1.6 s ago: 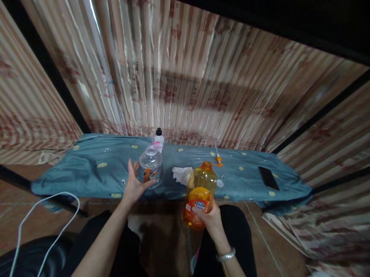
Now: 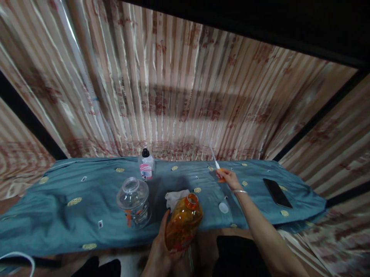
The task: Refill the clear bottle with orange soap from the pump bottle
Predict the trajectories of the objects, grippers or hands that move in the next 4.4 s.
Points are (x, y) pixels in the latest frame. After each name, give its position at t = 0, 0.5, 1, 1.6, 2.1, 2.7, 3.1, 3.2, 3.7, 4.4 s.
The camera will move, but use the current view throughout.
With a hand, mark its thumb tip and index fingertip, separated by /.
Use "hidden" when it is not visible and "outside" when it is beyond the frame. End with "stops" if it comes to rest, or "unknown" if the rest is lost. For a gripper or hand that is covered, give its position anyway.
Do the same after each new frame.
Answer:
orange soap bottle: hidden hidden (182, 238) (188, 248) (188, 244) (190, 240) (187, 232) (187, 231) (184, 230) (190, 260)
orange pump head with tube: (220, 174) (316, 271) (356, 276) (219, 264) (215, 251) (206, 221) (197, 208) (197, 208) (192, 206) (194, 191)
right hand: (215, 169)/(216, 173) (312, 276)/(296, 250) outside/(302, 242) (221, 272)/(221, 258) (205, 259)/(207, 233) (210, 240)/(196, 211) (196, 226)/(188, 200) (194, 223)/(187, 201) (192, 220)/(181, 201) (199, 203)/(186, 193)

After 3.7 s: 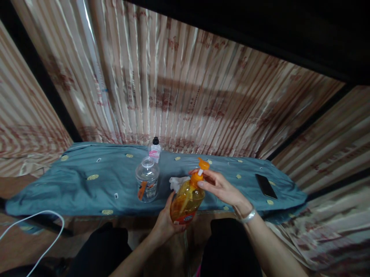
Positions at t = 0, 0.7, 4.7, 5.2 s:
orange soap bottle: (187, 202) (193, 217) hidden (190, 189)
orange pump head with tube: (199, 174) (201, 164) (202, 171) (207, 155)
left hand: (190, 225)/(178, 190) (195, 249)/(195, 205) unknown
right hand: (199, 183)/(189, 174) (204, 174)/(193, 168) (193, 181)/(193, 173) (196, 189)/(205, 161)

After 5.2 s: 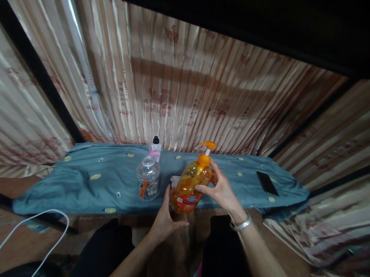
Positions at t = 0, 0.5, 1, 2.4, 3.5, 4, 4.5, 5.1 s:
orange soap bottle: (191, 187) (161, 158) (154, 154) stops
orange pump head with tube: (206, 154) (162, 141) (155, 140) stops
white bottle cap: hidden (217, 190) (217, 190) (169, 165) hidden hidden (145, 160) (151, 161)
crumpled white tissue: (175, 182) (175, 182) (175, 182) (175, 182) (175, 182) (175, 182) (175, 182) (168, 184)
left hand: (189, 222)/(169, 184) (175, 230)/(174, 204) (150, 198)/(148, 187) (159, 179)/(135, 163) (159, 182)/(140, 162) stops
right hand: (196, 187)/(205, 159) (158, 162)/(166, 144) (155, 164)/(164, 144) (173, 171)/(167, 160) (147, 166)/(151, 163) (146, 164)/(152, 161) (145, 163)/(152, 158) (173, 190)/(169, 181)

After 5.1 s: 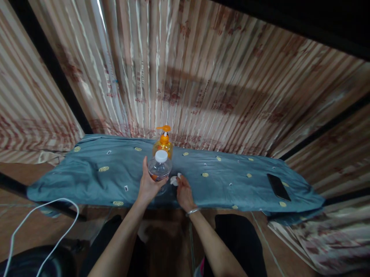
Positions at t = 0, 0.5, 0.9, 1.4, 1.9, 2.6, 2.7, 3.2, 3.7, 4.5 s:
crumpled white tissue: (175, 180) (216, 177) (175, 171) (220, 185) (194, 169) (204, 171) (187, 173) (215, 189) (180, 173) (203, 191)
right hand: (180, 187)/(176, 177) (221, 183)/(217, 176) (180, 176)/(176, 168) (228, 191)/(221, 184) (200, 172)/(194, 166) (214, 175)/(211, 170) (192, 179)/(188, 171) (222, 195)/(215, 187) (185, 179)/(181, 171) (206, 184)/(197, 186)

